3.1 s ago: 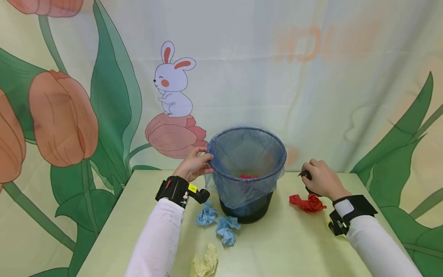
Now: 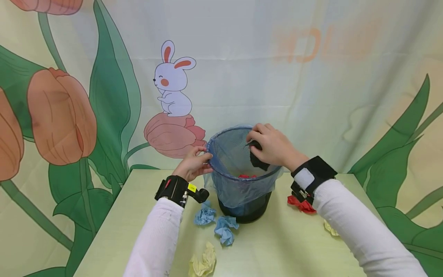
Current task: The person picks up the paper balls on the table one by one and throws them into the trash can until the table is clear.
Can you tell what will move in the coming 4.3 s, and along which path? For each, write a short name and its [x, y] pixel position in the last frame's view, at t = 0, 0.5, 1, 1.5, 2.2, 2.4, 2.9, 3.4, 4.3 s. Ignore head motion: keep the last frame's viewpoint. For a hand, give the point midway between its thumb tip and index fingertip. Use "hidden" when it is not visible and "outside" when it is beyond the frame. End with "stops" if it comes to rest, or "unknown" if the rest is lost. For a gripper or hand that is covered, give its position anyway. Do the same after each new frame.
black paper ball: [258, 156] [234, 174] stops
right hand: [241, 144] [244, 143] [262, 140] [277, 148] [288, 176] [293, 182] [306, 196] [311, 207] [307, 219]

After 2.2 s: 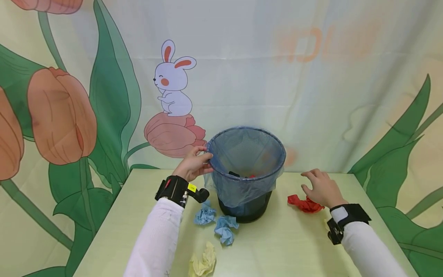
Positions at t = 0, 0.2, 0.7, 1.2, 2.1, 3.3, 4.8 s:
yellow paper ball: [333, 227] [333, 227] [333, 227] [333, 227] [326, 228] [323, 219] [311, 165]
right hand: [289, 176] [293, 182] [306, 196] [311, 207] [307, 219] [305, 209] [294, 163]

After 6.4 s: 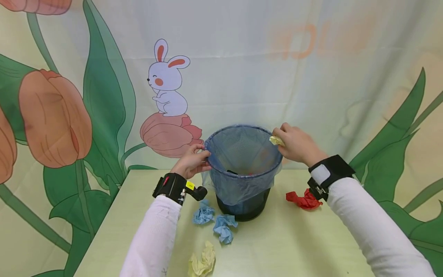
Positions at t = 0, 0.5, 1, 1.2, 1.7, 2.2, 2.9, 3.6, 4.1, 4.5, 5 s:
yellow paper ball: [277, 142] [263, 142] [253, 146] [254, 147] [254, 148] [254, 163] [254, 170] stops
right hand: [265, 141] [252, 142] [243, 147] [243, 147] [241, 148] [239, 147] [259, 138] [280, 145] [279, 162] [279, 176] [283, 188]

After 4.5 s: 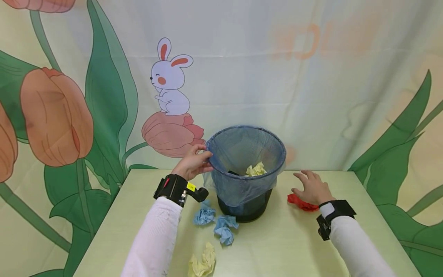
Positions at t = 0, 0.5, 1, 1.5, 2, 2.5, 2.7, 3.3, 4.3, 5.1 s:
red paper ball: [302, 202] [302, 202] [300, 200] [296, 209] [290, 213] [291, 214] [292, 215] [293, 199] [300, 171] [299, 150]
right hand: [281, 177] [285, 188] [287, 195] [280, 201] [279, 208] [282, 208] [283, 208] [284, 197] [291, 171] [291, 155]

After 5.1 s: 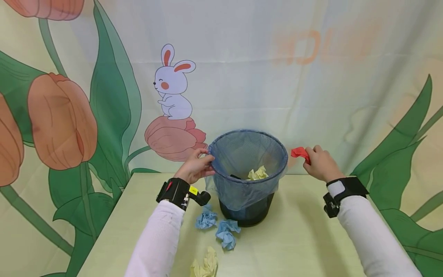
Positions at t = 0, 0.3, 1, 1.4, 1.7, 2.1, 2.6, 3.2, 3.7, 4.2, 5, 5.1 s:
red paper ball: [300, 154] [300, 146] [283, 138] [271, 140] [262, 143] [250, 151] [250, 166] [254, 172] stops
right hand: [293, 158] [292, 152] [277, 144] [264, 144] [255, 147] [244, 153] [240, 155] [252, 147] [268, 142] [272, 147] [272, 153] [272, 153]

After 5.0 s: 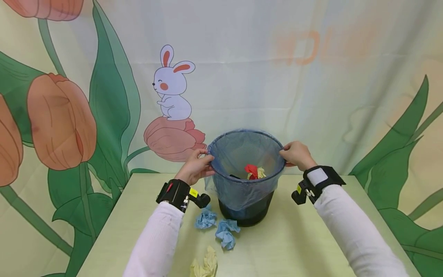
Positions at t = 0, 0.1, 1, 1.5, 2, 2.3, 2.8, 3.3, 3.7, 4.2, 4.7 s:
yellow paper ball: [204, 265] [204, 265] [204, 265] [204, 265] [204, 265] [204, 265] [204, 265] [215, 264] [212, 268] hidden hidden
left hand: [208, 153] [208, 153] [197, 166] [201, 182] [210, 214] [214, 232] [216, 249] [217, 250] [211, 250] [206, 238] [205, 223]

